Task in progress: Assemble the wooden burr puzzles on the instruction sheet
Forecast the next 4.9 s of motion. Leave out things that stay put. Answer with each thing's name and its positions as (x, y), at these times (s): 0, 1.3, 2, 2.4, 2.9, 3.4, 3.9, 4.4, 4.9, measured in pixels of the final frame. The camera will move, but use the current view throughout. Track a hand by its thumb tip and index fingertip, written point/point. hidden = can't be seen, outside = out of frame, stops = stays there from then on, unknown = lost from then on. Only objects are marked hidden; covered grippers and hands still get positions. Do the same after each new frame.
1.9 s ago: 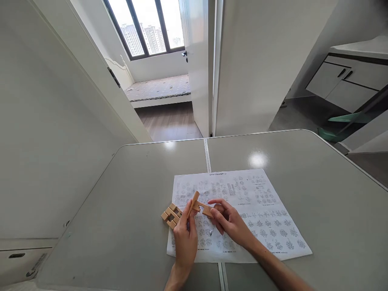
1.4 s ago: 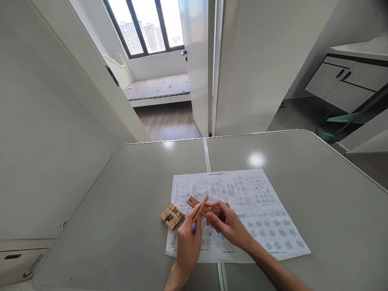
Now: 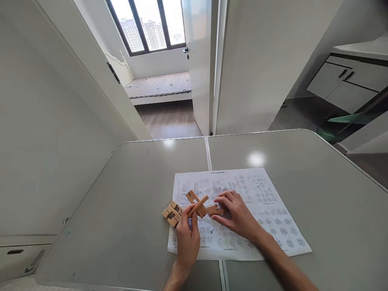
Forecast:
brown slotted wooden slat: (198, 206) (208, 216) (213, 236) (209, 227) (206, 219) (208, 218) (204, 220) (207, 220) (210, 221)
brown slotted wooden slat: (196, 204) (208, 209) (210, 226) (204, 221) (203, 216) (206, 217) stops
brown notched wooden slat: (215, 210) (229, 209) (226, 218) (229, 210) (226, 220) (236, 221) (220, 210) (215, 218) (211, 222)
left hand: (195, 213)/(196, 206) (206, 220)/(209, 213) (226, 242)/(206, 211) (214, 230)/(201, 209) (211, 223)/(197, 201) (213, 225)/(200, 200) (213, 225)/(199, 200) (217, 229)/(203, 201) (217, 231)/(202, 203)
right hand: (214, 215)/(214, 205) (225, 196)/(224, 211) (219, 201)/(220, 218) (227, 193)/(221, 206) (224, 202)/(224, 209) (226, 192)/(226, 208) (224, 199)/(220, 207) (220, 204)/(215, 210) (217, 208)/(212, 213)

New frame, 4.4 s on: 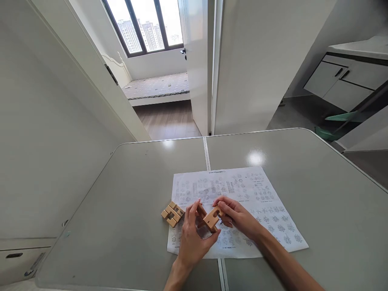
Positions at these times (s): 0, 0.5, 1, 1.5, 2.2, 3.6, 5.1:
brown slotted wooden slat: (205, 220) (208, 220) (211, 221) (212, 221) (238, 174) (257, 172) (257, 172)
brown slotted wooden slat: (204, 216) (205, 217) (207, 220) (210, 223) (238, 178) (258, 171) (258, 171)
brown notched wooden slat: (213, 217) (209, 221) (205, 226) (205, 225) (238, 179) (258, 174) (258, 174)
light notched wooden block: (169, 218) (169, 218) (169, 218) (169, 218) (169, 218) (169, 218) (201, 212)
light notched wooden block: (173, 213) (173, 213) (173, 213) (173, 213) (173, 213) (173, 213) (206, 209)
light notched wooden block: (177, 209) (177, 209) (177, 209) (177, 209) (177, 209) (177, 209) (212, 206)
left hand: (215, 229)/(201, 201) (215, 230)/(200, 202) (216, 234)/(200, 205) (220, 238)/(204, 206) (211, 222)/(202, 203) (210, 222)/(209, 209) (214, 219)/(206, 196)
right hand: (218, 203)/(213, 209) (215, 208)/(211, 212) (212, 214)/(209, 215) (213, 210)/(213, 214) (240, 185)/(241, 180) (242, 184)/(243, 180) (221, 198)/(221, 199)

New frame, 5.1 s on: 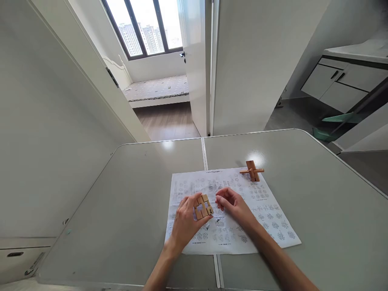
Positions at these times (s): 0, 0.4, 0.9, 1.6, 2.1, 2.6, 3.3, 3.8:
light notched wooden block: (198, 210) (199, 208) (195, 200) (201, 201) (201, 205) (201, 206) stops
left hand: (210, 217)/(202, 195) (211, 220)/(205, 191) (197, 210)/(199, 187) (201, 204)/(204, 189) (202, 212)/(207, 191) (202, 214)/(208, 193) (202, 215)/(209, 194) (205, 215)/(209, 197)
right hand: (216, 196)/(217, 198) (211, 208)/(209, 195) (212, 217)/(211, 196) (209, 213)/(212, 194) (209, 214)/(207, 193) (206, 216)/(205, 195) (206, 217)/(206, 197) (204, 218)/(204, 199)

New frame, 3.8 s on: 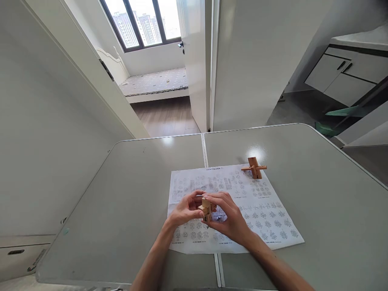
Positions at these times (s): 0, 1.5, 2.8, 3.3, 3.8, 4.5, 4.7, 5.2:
light notched wooden block: (202, 208) (209, 200) (208, 207) (208, 207) (210, 202) (207, 204) (206, 204) (206, 199)
light notched wooden block: (207, 209) (211, 204) (214, 211) (213, 211) (215, 202) (211, 206) (210, 206) (211, 203)
left hand: (205, 215)/(209, 196) (204, 196)/(209, 192) (208, 200)/(212, 202) (208, 200)/(211, 201) (206, 197)/(211, 194) (204, 196)/(211, 198) (205, 195)/(210, 199) (208, 199)/(213, 196)
right hand: (204, 217)/(204, 199) (213, 195)/(209, 202) (210, 197)/(215, 210) (210, 196)/(214, 210) (213, 190)/(210, 209) (211, 195)/(209, 210) (210, 195)/(209, 209) (213, 194)/(211, 207)

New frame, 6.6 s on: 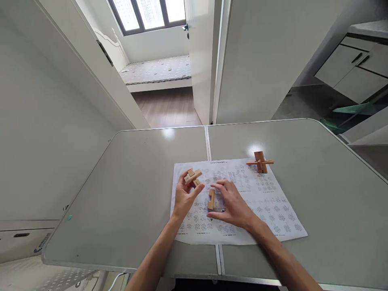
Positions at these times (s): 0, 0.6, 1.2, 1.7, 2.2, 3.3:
light notched wooden block: (193, 177) (201, 182) (207, 191) stops
light notched wooden block: (211, 200) (218, 193) (215, 188) (215, 188) (216, 190) (215, 195)
light notched wooden block: (194, 178) (203, 184) (212, 193) stops
left hand: (203, 183)/(192, 170) (213, 194)/(202, 174) (219, 202)/(210, 181) (222, 205)/(214, 181) stops
right hand: (208, 211)/(209, 189) (224, 194)/(213, 184) (217, 194)/(212, 183) (219, 190)/(212, 182) (218, 192)/(214, 188) (219, 189)/(217, 196)

